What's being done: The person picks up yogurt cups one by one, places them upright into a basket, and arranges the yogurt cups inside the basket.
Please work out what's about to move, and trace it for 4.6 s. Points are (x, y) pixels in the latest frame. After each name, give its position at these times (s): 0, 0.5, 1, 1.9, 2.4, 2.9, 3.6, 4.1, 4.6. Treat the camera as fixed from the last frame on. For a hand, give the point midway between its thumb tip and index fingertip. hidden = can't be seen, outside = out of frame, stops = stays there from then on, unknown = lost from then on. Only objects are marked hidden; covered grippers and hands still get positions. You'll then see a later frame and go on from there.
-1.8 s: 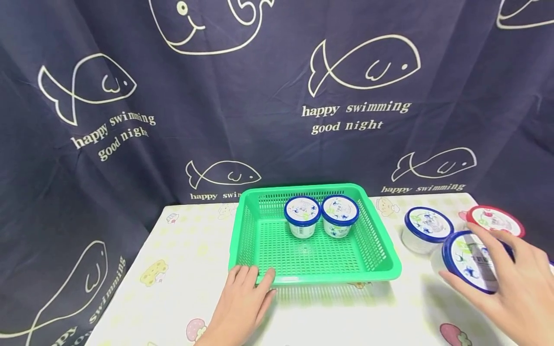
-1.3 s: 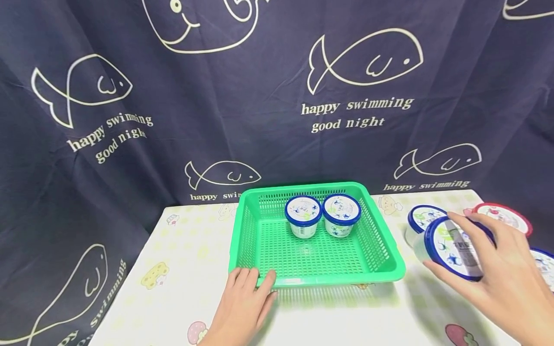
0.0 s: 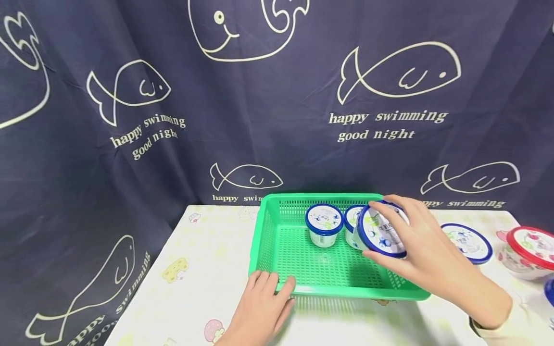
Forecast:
white yogurt cup with blue-rimmed lid: (382, 231) (357, 225) (337, 220) (310, 213) (291, 214) (283, 215) (279, 214) (278, 219) (282, 224)
right hand: (375, 231) (350, 226) (330, 223) (302, 216) (285, 217) (276, 216) (274, 210) (272, 218) (277, 224)

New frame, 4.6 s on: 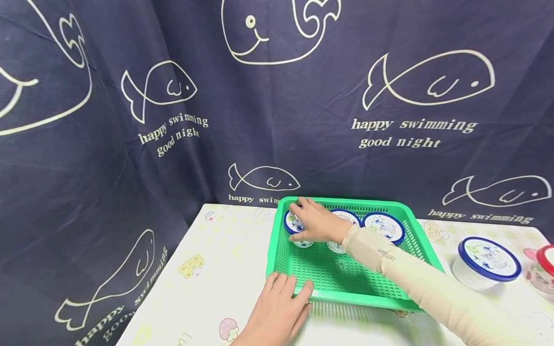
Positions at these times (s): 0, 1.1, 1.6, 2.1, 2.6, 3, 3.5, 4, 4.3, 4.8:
right hand: (295, 227) (317, 223) (325, 222) (347, 229) (362, 230) (384, 232) (420, 242) (457, 252) (485, 258) (534, 272)

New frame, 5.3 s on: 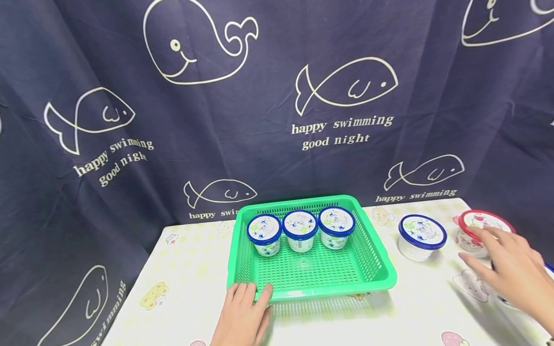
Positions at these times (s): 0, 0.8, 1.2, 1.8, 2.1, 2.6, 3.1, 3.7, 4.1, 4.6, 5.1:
white yogurt cup with blue-rimmed lid: (549, 273) (549, 273) (503, 273) (501, 273) (498, 274) (474, 268) (437, 247) (389, 224) (367, 210) (348, 210) (331, 217)
right hand: (474, 242) (497, 253) (501, 258) (500, 262) (501, 265) (479, 261) (451, 248) (421, 234) (401, 225) (374, 225) (357, 230)

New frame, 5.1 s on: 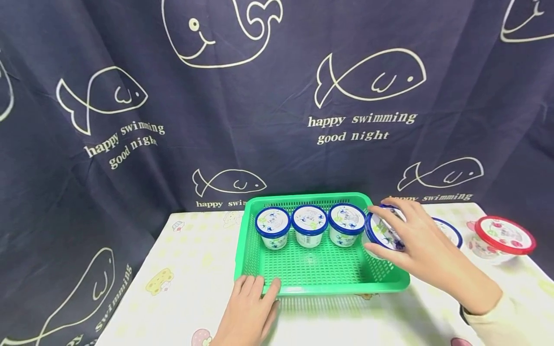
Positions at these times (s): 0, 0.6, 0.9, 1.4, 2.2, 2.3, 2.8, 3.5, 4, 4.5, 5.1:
white yogurt cup with blue-rimmed lid: (385, 230) (368, 239) (364, 246) (361, 252) (359, 256) stops
right hand: (374, 231) (356, 238) (352, 245) (350, 249) (348, 252) (348, 252) (347, 254) (350, 253) (368, 239) (394, 227) (416, 224)

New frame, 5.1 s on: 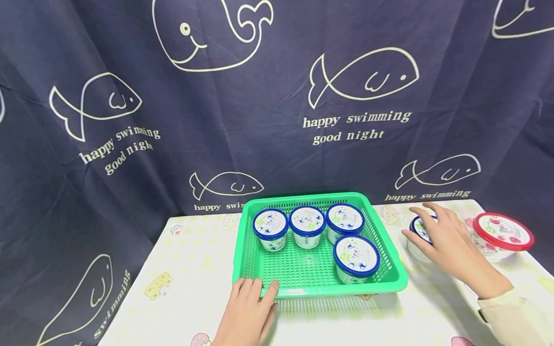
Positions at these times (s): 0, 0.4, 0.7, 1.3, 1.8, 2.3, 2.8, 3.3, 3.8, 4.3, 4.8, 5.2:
white yogurt cup with blue-rimmed lid: (431, 238) (431, 238) (431, 238) (431, 237) (431, 237) (432, 237) (431, 238) (433, 236) (429, 233) (416, 223) (408, 219) (405, 215)
right hand: (413, 223) (418, 223) (419, 224) (420, 229) (420, 229) (419, 229) (420, 230) (423, 228) (421, 227) (410, 222) (402, 218) (399, 215)

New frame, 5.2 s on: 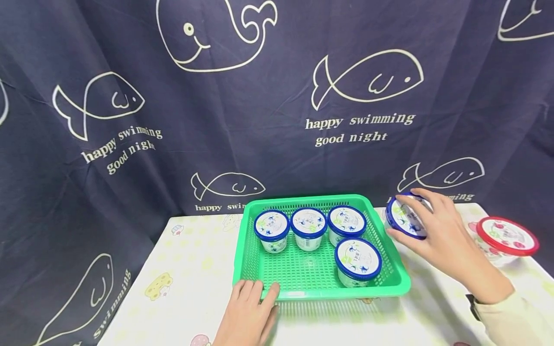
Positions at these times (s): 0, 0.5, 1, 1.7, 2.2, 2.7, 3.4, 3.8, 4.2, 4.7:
white yogurt cup with blue-rimmed lid: (409, 219) (399, 217) (383, 220) (353, 229) (339, 236) (328, 240) (316, 253) (310, 257) stops
right hand: (402, 218) (392, 218) (374, 224) (343, 233) (329, 239) (317, 245) (304, 258) (299, 261) stops

